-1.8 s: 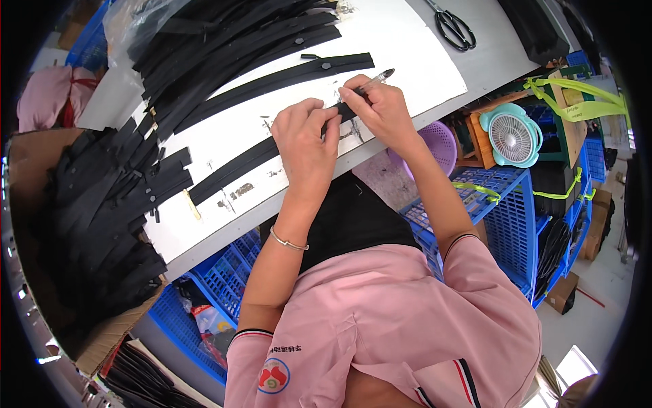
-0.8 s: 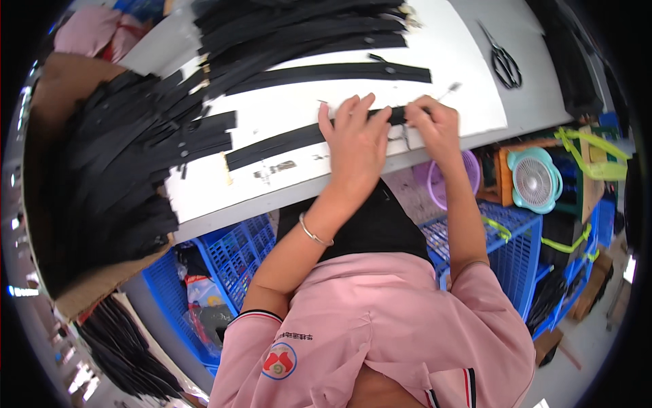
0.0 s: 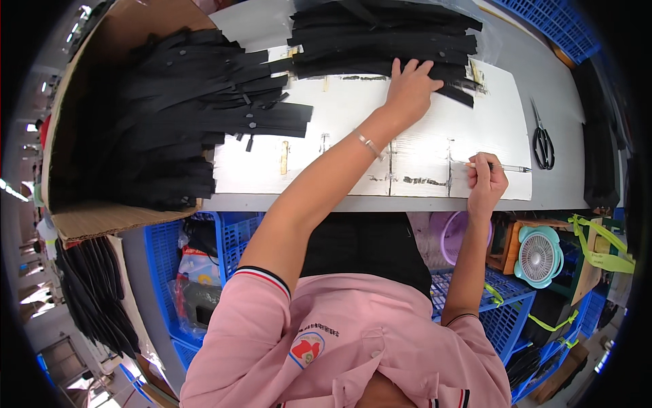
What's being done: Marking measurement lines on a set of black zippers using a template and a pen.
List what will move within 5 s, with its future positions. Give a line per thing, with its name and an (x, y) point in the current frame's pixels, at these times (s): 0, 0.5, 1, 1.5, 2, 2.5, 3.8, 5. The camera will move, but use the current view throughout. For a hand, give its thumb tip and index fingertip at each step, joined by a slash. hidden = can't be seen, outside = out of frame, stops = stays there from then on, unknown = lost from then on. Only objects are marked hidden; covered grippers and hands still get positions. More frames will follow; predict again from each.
clear pen: (501, 167) (500, 163) (477, 180) (454, 207) (467, 205) (367, 145) (431, 153) (419, 153)
black zipper: (219, 122) (217, 121) (321, 144) (385, 162) (380, 164) (388, 163) stops
left hand: (422, 90)/(439, 84) (250, 135)/(261, 117) (370, 156)/(370, 136) (376, 188)/(365, 149) (332, 194)/(314, 158) (338, 194)/(318, 159) (337, 194)/(316, 159) (376, 172)/(378, 163)
right hand: (479, 155)/(473, 157) (475, 151)/(469, 154) (465, 158)/(468, 144) (448, 188)/(462, 171) (463, 181)/(470, 166) (335, 147)/(336, 146) (396, 147)/(393, 151) (395, 153)/(397, 161)

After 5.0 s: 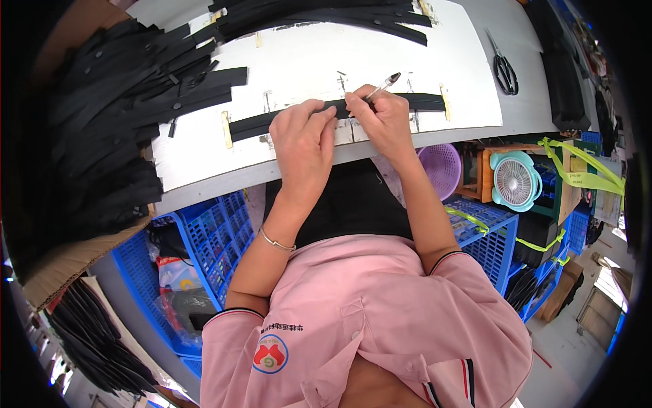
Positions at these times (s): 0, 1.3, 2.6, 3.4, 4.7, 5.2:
clear pen: (375, 93) (434, 94) (470, 106) (368, 84) (424, 142) (441, 138)
black zipper: (340, 108) (338, 110) (333, 33) (335, 51) (339, 28) (339, 28)
black zipper: hidden hidden (142, 121) (136, 125) (346, 103) (342, 105)
left hand: (331, 122)/(331, 111) (400, 109)/(399, 103) (383, 61)/(377, 33) (188, 115)/(186, 107) (326, 135)/(319, 103) (286, 150)/(264, 119)
right hand: (349, 97)/(352, 106) (410, 87)/(408, 91) (445, 94)/(438, 95) (356, 74)/(353, 53) (405, 130)/(421, 106) (427, 119)/(435, 100)

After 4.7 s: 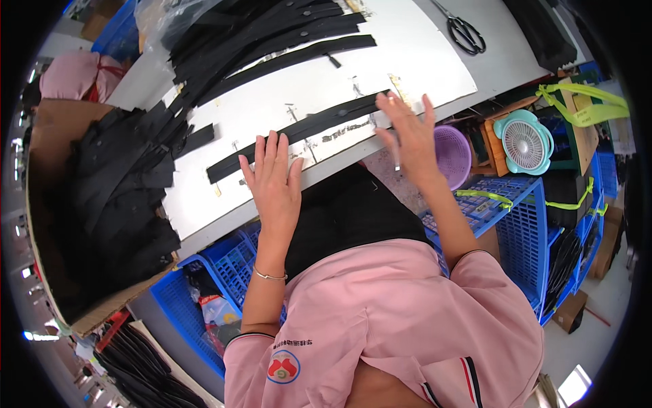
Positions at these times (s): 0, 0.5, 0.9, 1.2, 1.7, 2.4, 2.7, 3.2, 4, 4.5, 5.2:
clear pen: (394, 138) (412, 128) (357, 136) (273, 123) (272, 128) (271, 139) (286, 133) (338, 99) (327, 109) (396, 80) (381, 81)
black zipper: (297, 131) (292, 134) (285, 138) (281, 141) (267, 146) (276, 144) (281, 140) (286, 138) (285, 135) (294, 134) (295, 134)
left hand: (300, 161)/(284, 136) (271, 184)/(244, 163) (270, 187)/(240, 168) (272, 186)/(242, 167) (274, 186)/(245, 166) (274, 185)/(246, 165) (273, 187)/(246, 168) (270, 185)/(246, 167) (303, 142)/(299, 135) (299, 144)/(296, 137) (358, 114)/(355, 107)
right hand: (374, 132)/(378, 104) (394, 113)/(392, 93) (319, 119)/(313, 102) (250, 146)/(247, 142) (250, 148)/(254, 146) (255, 159)/(260, 158) (261, 157)/(265, 158) (308, 112)/(312, 115) (307, 124)/(312, 127) (357, 94)/(353, 99) (360, 88)/(362, 91)

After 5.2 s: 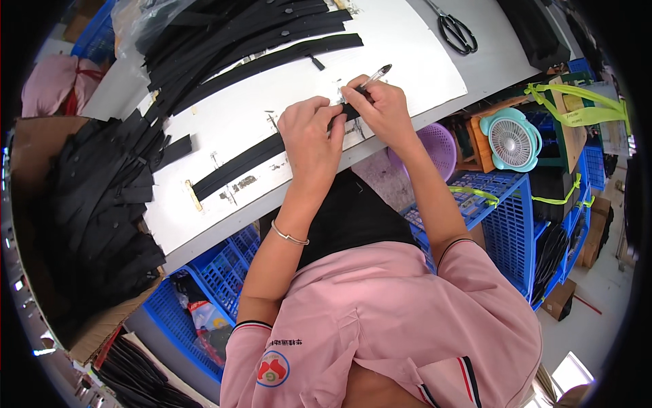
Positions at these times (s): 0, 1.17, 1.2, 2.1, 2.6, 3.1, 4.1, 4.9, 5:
clear pen: (367, 83) (340, 76) (338, 70) (334, 146) (393, 127) (390, 130) (256, 150) (321, 111) (320, 111)
black zipper: (275, 145) (236, 113) (233, 102) (257, 68) stops
black zipper: hidden hidden hidden (236, 146) (289, 128) (287, 141) (288, 144) (283, 146) (282, 147)
left hand: (342, 118)/(338, 111) (174, 153)/(173, 147) (174, 152)/(173, 146) (310, 118)/(308, 107) (279, 170)/(260, 145) (258, 199)/(218, 177) (262, 200)/(221, 178) (263, 201)/(220, 177) (277, 198)/(230, 168)
right hand: (344, 91)/(346, 93) (313, 91)/(323, 63) (309, 82)/(319, 55) (322, 140)/(321, 122) (378, 116)/(380, 99) (363, 111)/(359, 93) (234, 166)/(236, 166) (291, 117)/(294, 124) (289, 117)/(292, 124)

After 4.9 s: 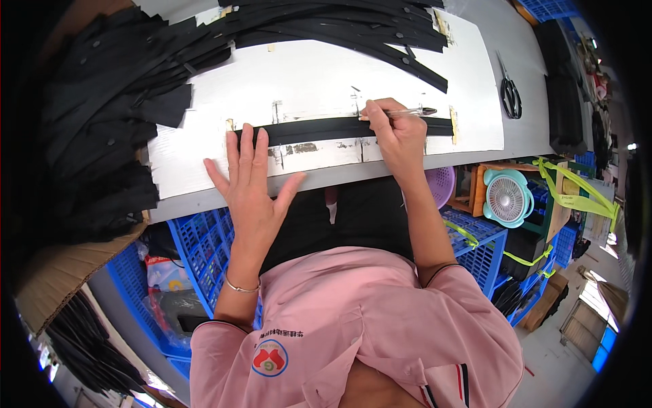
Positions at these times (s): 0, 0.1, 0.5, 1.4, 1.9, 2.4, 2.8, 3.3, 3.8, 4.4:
clear pen: (399, 113) (398, 113) (392, 115) (458, 120) (441, 115) (437, 116) (448, 138) (418, 60) (432, 109) (396, 163)
black zipper: (344, 128) (345, 128) (347, 128) (346, 127) (337, 127) (332, 127) (344, 128) (346, 38) (346, 45) (350, 46)
black zipper: hidden hidden hidden hidden hidden hidden hidden hidden (127, 103) (299, 131)
left hand: (301, 175)/(265, 132) (320, 177)/(286, 127) (356, 177)/(340, 132) (352, 165)/(342, 130) (406, 130)/(406, 122) (404, 129)/(405, 121) (294, 92)/(308, 53) (209, 95)/(176, 67) (167, 80)/(161, 77) (376, 127)/(379, 115)
right hand: (370, 105)/(365, 112) (368, 104)/(362, 111) (364, 107)/(361, 111) (433, 106)/(423, 110) (421, 105)/(416, 109) (418, 114)/(415, 121) (420, 117)/(424, 109) (386, 62)/(406, 35) (407, 95)/(432, 73) (380, 152)/(401, 132)

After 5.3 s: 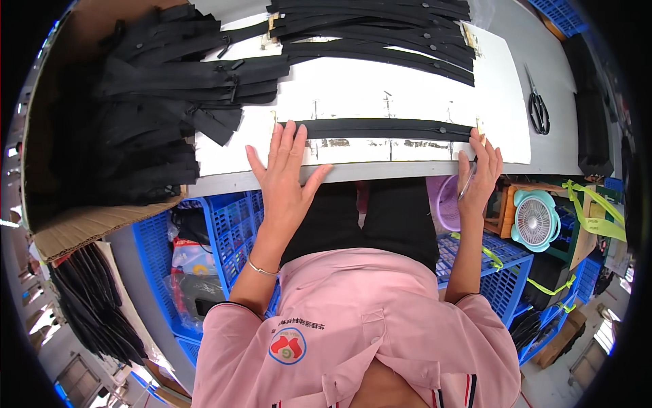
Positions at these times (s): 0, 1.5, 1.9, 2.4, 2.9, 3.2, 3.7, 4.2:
clear pen: (471, 173) (346, 118) (432, 113) (417, 115) (419, 117) (405, 119) (483, 121) (469, 120)
left hand: (325, 166)/(303, 130) (334, 167)/(309, 130) (328, 168)/(304, 131) (334, 166)/(309, 128) (375, 138)/(375, 131) (374, 137)/(372, 131) (379, 138)/(380, 130) (435, 137)/(436, 129)
right hand: (463, 152)/(471, 139) (322, 128)/(325, 127) (393, 109)/(391, 111) (392, 113)/(396, 118) (393, 119)/(393, 120) (389, 123)/(393, 129) (460, 114)/(456, 118) (450, 115)/(449, 119)

